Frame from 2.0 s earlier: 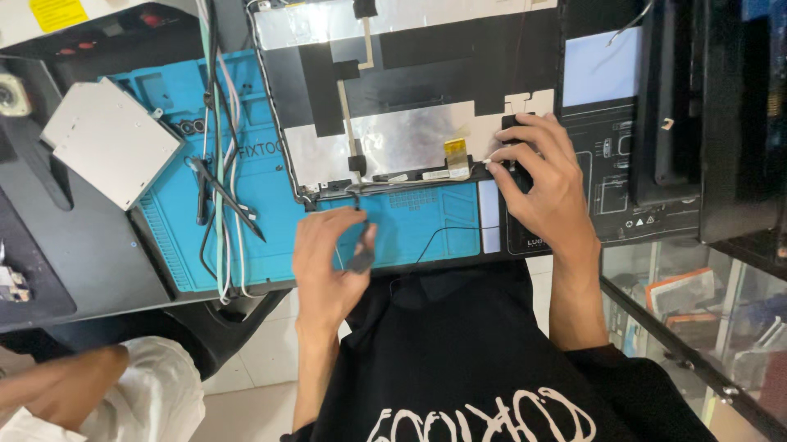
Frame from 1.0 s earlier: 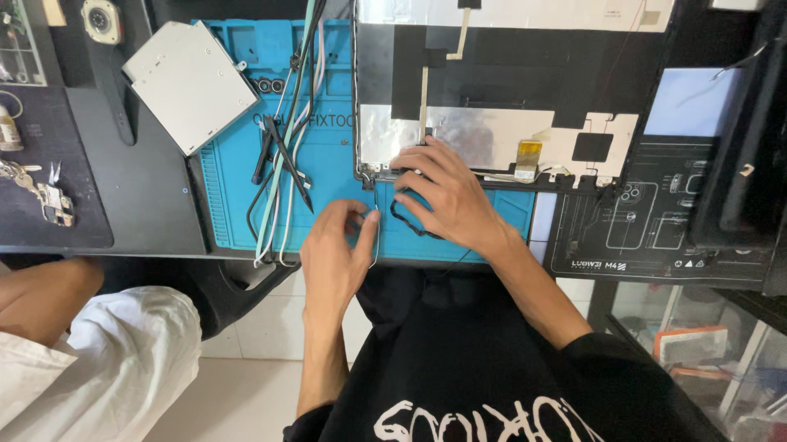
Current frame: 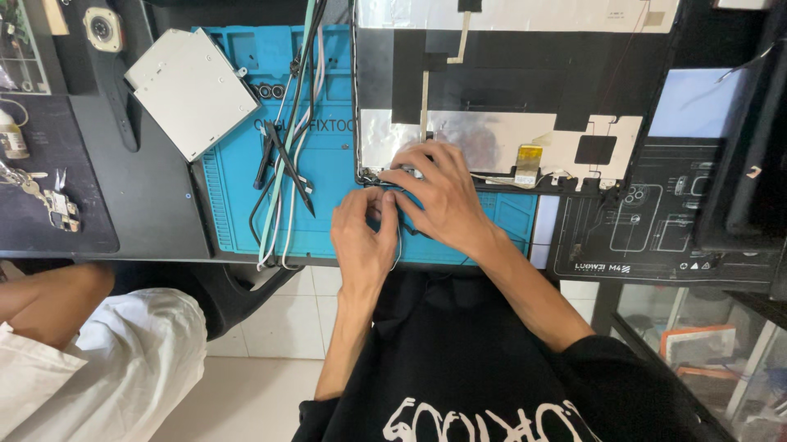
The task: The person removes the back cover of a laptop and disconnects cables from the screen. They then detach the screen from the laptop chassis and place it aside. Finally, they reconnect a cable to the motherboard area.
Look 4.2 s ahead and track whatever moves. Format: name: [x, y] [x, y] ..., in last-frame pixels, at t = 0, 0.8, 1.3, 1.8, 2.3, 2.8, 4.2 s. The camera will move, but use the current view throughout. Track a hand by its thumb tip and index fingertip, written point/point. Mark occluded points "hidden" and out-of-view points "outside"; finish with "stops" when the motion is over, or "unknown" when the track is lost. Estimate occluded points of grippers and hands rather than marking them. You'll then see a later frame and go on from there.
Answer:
thin white antenna wire: [380, 194] [358, 178] [353, 182] [354, 182] [362, 172] [353, 141] [355, 85]
left hand: [390, 196]/[383, 198] [363, 174]/[357, 179] [355, 186]/[350, 179] [361, 176]/[353, 173] [360, 175]/[358, 172] [354, 146]/[349, 148] [358, 89]/[353, 85]
right hand: [396, 196]/[386, 175] [387, 190]/[388, 175] [384, 190]/[384, 172] [385, 189]/[370, 168] [385, 188]/[370, 160] [383, 184]/[374, 133] [380, 131]/[368, 73]

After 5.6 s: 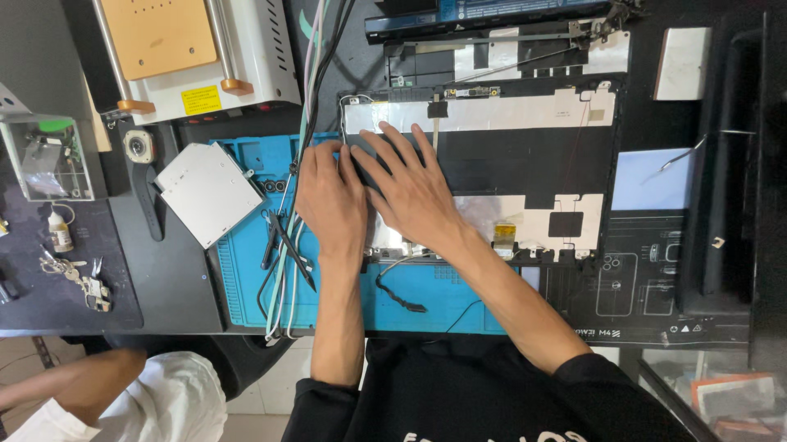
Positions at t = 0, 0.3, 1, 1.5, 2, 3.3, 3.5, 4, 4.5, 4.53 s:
thin white antenna wire: [342, 145] [332, 136] [338, 115] [344, 167] [344, 216] [373, 234] [382, 216] stops
left hand: [344, 149]/[341, 148] [337, 140]/[331, 141] [343, 113]/[338, 110] [356, 147]/[350, 147] [348, 211]/[343, 211] [284, 251]/[272, 236] [398, 291]/[399, 276] [421, 278]/[420, 266] [430, 266]/[431, 249] [430, 267]/[430, 250]
right hand: [369, 196]/[357, 149] [367, 196]/[360, 145] [369, 191]/[362, 143] [366, 186]/[363, 140] [367, 183]/[365, 141] [384, 166]/[368, 145] [397, 159]/[374, 144] [390, 160]/[397, 163] [389, 162]/[409, 164] [390, 162]/[409, 164]

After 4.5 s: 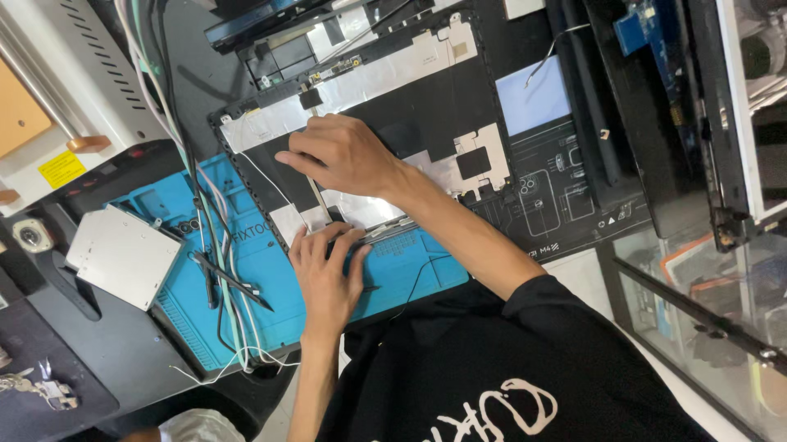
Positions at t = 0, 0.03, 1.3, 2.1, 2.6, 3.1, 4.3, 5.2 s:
thin black antenna wire: [427, 264] [427, 264] [427, 264] [427, 264] [481, 209] [492, 199] [500, 206] [522, 191]
left hand: [367, 245]/[360, 230] [367, 246]/[360, 231] [375, 249]/[361, 237] [501, 233]/[493, 232] [496, 217]/[489, 218] [504, 207]/[502, 207] [515, 220]/[515, 214] [526, 214]/[539, 206]
right hand: [282, 160]/[304, 155] [283, 160]/[304, 155] [522, 183]/[496, 167] [520, 206]/[517, 187] [521, 207]/[520, 188] [522, 206]/[522, 184] [523, 204]/[525, 181] [532, 202]/[530, 178]

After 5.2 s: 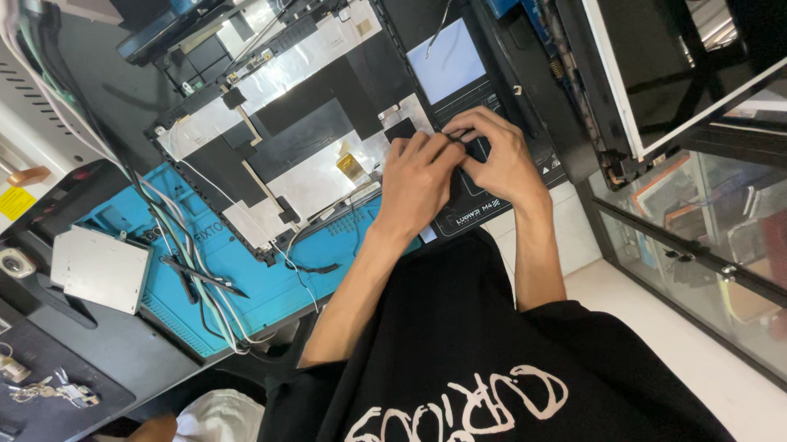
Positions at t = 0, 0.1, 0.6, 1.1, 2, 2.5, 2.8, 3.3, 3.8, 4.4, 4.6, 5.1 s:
thin black antenna wire: [457, 140] [449, 135] [427, 155] [422, 146] [402, 106] [400, 87] [406, 87] [387, 83] [369, 63] [369, 128] [363, 138] [321, 221]
left hand: [451, 165]/[459, 155] [449, 147]/[448, 140] [434, 186]/[430, 183] [420, 176]/[417, 171] [390, 86]/[389, 91] [387, 77]/[384, 78] [388, 78]/[383, 80] [373, 68]/[375, 77] [362, 61]/[371, 65] [365, 137]/[368, 132] [361, 146]/[368, 144] [314, 240]/[324, 238]
right hand: [457, 151]/[446, 128] [453, 151]/[447, 127] [423, 131]/[436, 121] [422, 124]/[430, 123] [412, 113]/[408, 103] [402, 88]/[407, 76] [411, 89]/[415, 85] [389, 97]/[391, 91] [382, 75]/[376, 46] [368, 76]/[359, 52] [349, 75]/[338, 56] [339, 98]/[322, 70]

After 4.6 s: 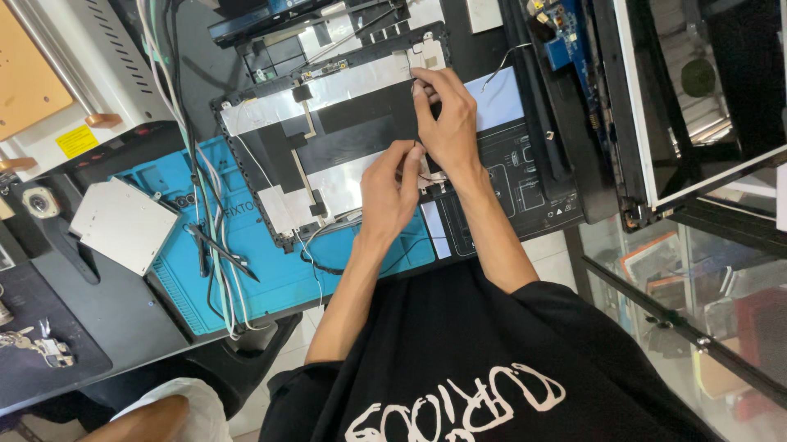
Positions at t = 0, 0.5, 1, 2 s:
thin black antenna wire: [416, 145] [366, 208] [239, 220] [332, 206]
left hand: [417, 149]/[422, 150] [360, 221]/[367, 223] [108, 356]/[137, 343] [257, 261]/[257, 252]
right hand: [418, 87]/[414, 68] [401, 105]/[396, 77] [394, 103]/[393, 77] [407, 129]/[407, 105]

